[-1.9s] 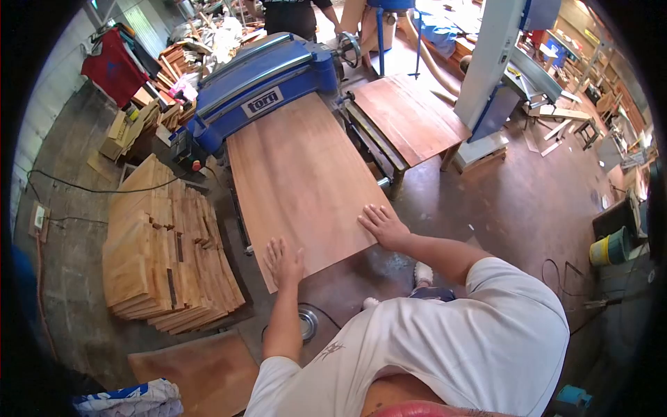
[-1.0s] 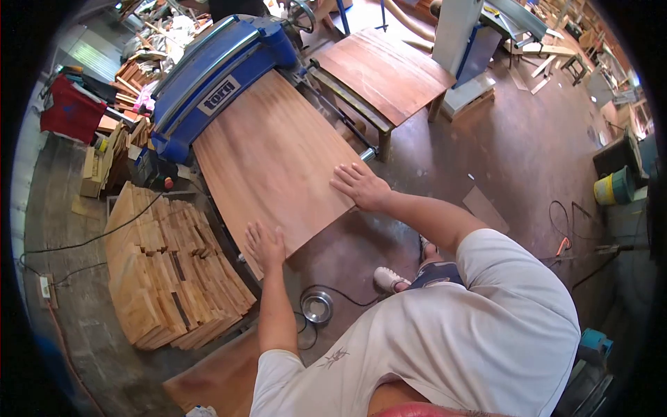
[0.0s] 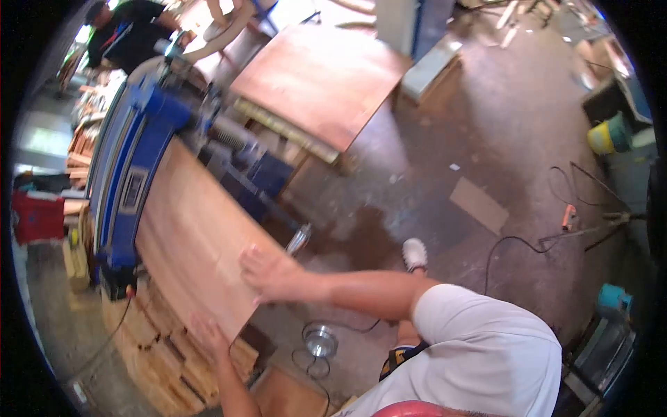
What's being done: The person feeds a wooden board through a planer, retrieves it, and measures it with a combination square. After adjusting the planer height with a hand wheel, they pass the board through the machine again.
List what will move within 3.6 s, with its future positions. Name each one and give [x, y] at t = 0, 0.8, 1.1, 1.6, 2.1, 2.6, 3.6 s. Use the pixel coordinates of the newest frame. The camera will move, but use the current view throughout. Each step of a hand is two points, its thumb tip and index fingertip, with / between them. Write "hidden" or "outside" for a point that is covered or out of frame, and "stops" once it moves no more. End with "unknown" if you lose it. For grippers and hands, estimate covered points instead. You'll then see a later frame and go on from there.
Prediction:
wide wooden board: [200, 235] [180, 229] [183, 228] [165, 195] stops
left hand: [211, 319]/[195, 312] [207, 280]/[189, 287] [197, 254]/[185, 269] [323, 112]/[298, 122] [383, 18]/[371, 24] outside outside
right hand: [260, 303]/[246, 270] [291, 241]/[284, 234] [414, 49]/[415, 48] outside [454, 0]/[458, 4] outside outside

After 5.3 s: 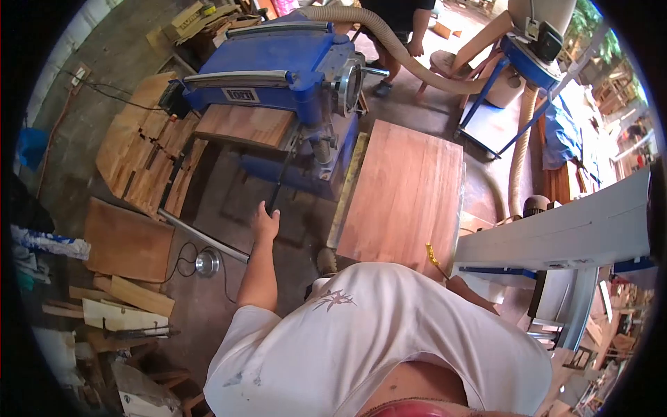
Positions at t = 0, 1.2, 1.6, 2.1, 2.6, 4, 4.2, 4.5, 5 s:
wide wooden board: [404, 196] [404, 196] [404, 196] [404, 196] [410, 194] [412, 248] [418, 188] [427, 147] [421, 137]
yellow combination square: hidden [382, 238] [403, 250] [443, 247] [447, 238] [540, 252] [565, 246] [555, 296] [557, 279]
left hand: [277, 210]/[263, 201] [280, 209]/[275, 215] [274, 212]/[264, 213] [327, 238]/[318, 218] [352, 240]/[337, 240] [309, 242]/[299, 213] [323, 174]/[304, 156] [348, 95]/[334, 86] [359, 66]/[340, 64]

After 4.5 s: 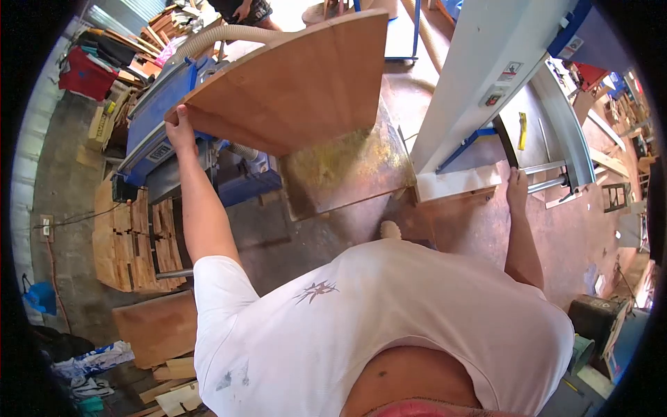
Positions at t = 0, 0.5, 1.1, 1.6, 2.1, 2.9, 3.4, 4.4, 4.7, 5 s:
wide wooden board: [297, 89] [291, 86] [295, 86] [298, 99] [330, 169] [279, 228] [229, 274] [190, 247] [191, 238] [188, 235]
yellow combination square: [522, 133] [520, 120] stops
left hand: [183, 104]/[182, 104] [181, 82]/[178, 88] [222, 127]/[217, 124] [206, 103]/[208, 108] [243, 162]/[241, 175] [238, 296]/[242, 295] [207, 328]/[211, 327] [168, 302]/[173, 298] [168, 291]/[173, 288] [162, 288]/[169, 287]
right hand: [512, 166]/[512, 174] [522, 152]/[532, 153] [371, 48]/[377, 44] [364, 21]/[362, 33] [382, 79]/[386, 88] [348, 219]/[351, 209] [262, 273]/[273, 266] [228, 302]/[237, 303] [218, 285]/[227, 286] [218, 278]/[227, 279]

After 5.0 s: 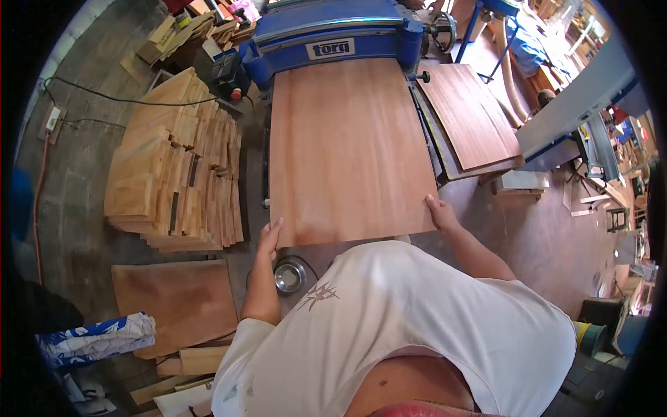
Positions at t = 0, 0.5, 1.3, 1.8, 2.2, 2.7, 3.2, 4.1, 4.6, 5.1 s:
wide wooden board: [349, 151] [351, 139] [344, 122] [342, 115] [346, 107] [345, 94] [345, 86] [385, 66] [403, 71] [459, 59]
left hand: [281, 219]/[283, 223] [280, 208]/[283, 216] [315, 225]/[306, 183] [316, 211]/[307, 169] [318, 198]/[305, 158] [315, 184]/[305, 143] [318, 168]/[306, 128] [320, 142]/[307, 106] [321, 129]/[311, 99] [349, 184]/[341, 184]
right hand: [427, 196]/[423, 204] [416, 210]/[424, 189] [413, 198]/[396, 178] [411, 201]/[393, 164] [407, 191]/[391, 153] [403, 176]/[389, 139] [402, 164]/[386, 128] [427, 155]/[430, 152] stops

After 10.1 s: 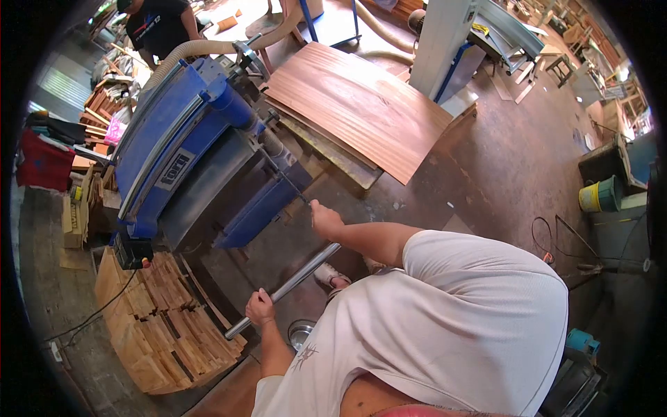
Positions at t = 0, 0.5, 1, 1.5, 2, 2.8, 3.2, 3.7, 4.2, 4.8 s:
left hand: [261, 289]/[261, 298] [262, 290]/[262, 299] [264, 291]/[264, 298] [281, 270]/[284, 280] [285, 261]/[289, 270] [284, 263]/[287, 270] [287, 266]/[289, 272] [285, 267]/[288, 272] [301, 268]/[296, 272] [287, 268]/[283, 273]
right hand: [315, 214]/[316, 210] [314, 214]/[316, 207] [309, 183]/[314, 181] [262, 49]/[252, 39] [251, 50]/[244, 41] [278, 79]/[269, 66] [372, 226]/[358, 215] [416, 245]/[408, 237] [453, 216]/[449, 203] [343, 167]/[336, 158]

